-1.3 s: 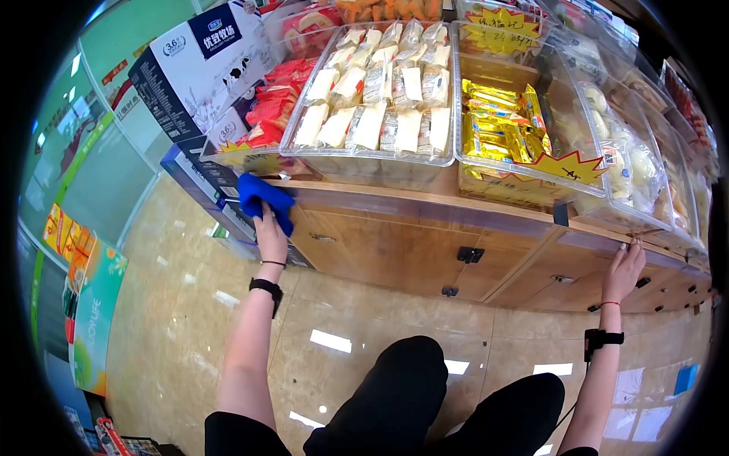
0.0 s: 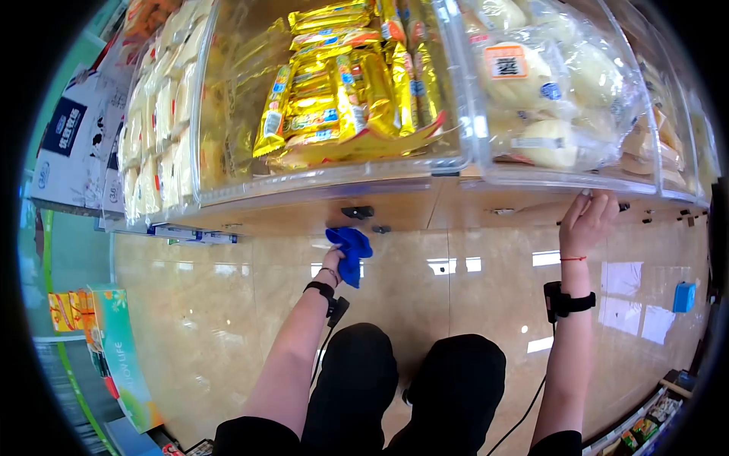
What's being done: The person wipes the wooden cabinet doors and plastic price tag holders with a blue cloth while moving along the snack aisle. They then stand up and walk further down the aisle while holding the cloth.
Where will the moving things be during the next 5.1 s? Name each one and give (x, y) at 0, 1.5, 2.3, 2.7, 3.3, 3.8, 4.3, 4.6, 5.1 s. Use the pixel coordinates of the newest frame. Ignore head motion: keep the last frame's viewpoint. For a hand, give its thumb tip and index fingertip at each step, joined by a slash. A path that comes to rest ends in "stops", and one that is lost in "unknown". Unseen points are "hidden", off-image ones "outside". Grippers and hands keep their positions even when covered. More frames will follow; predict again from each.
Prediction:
blue cloth: (351, 250) (117, 308) (138, 247) (152, 253) (148, 253) (157, 252) (150, 262) (174, 268) (167, 252)
left hand: (345, 255)/(346, 240) (107, 307)/(111, 302) (117, 251)/(131, 238) (140, 233)/(152, 229) (138, 215)/(155, 221) (148, 226)/(165, 222) (132, 247)/(137, 233) (156, 244)/(163, 228) (145, 239)/(156, 224)
right hand: (588, 191)/(594, 180) (614, 382)/(605, 377) (504, 413)/(493, 409) (561, 305)/(550, 290) (537, 163)/(526, 198) (526, 176)/(498, 206) (518, 199)/(481, 217) (539, 247)/(502, 254) (594, 207)/(561, 216)

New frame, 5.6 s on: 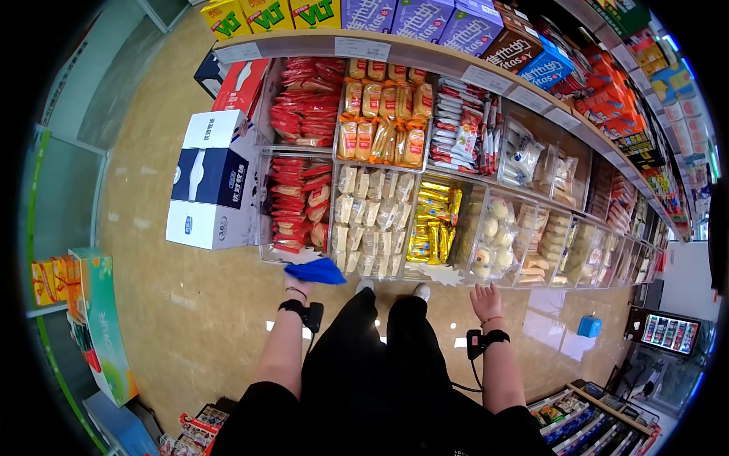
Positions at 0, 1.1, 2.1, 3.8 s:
blue cloth: (317, 271) (307, 258) (283, 261) (380, 293)
left hand: (289, 262)/(299, 255) (283, 262)/(295, 250) (265, 259)/(273, 247) (395, 295)/(386, 284)
right hand: (493, 282)/(485, 285) (492, 282)/(484, 286) (490, 284)/(482, 285) (513, 297)/(503, 293)

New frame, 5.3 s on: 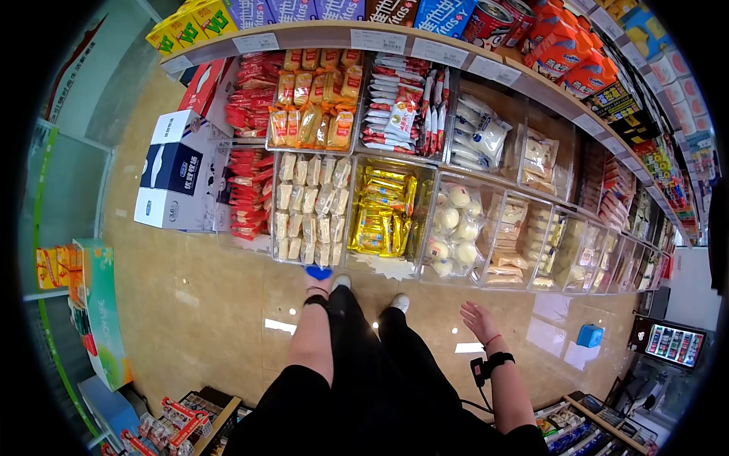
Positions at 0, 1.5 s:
blue cloth: (319, 272) (385, 282)
left hand: (318, 260)/(321, 253) (371, 268)/(379, 261)

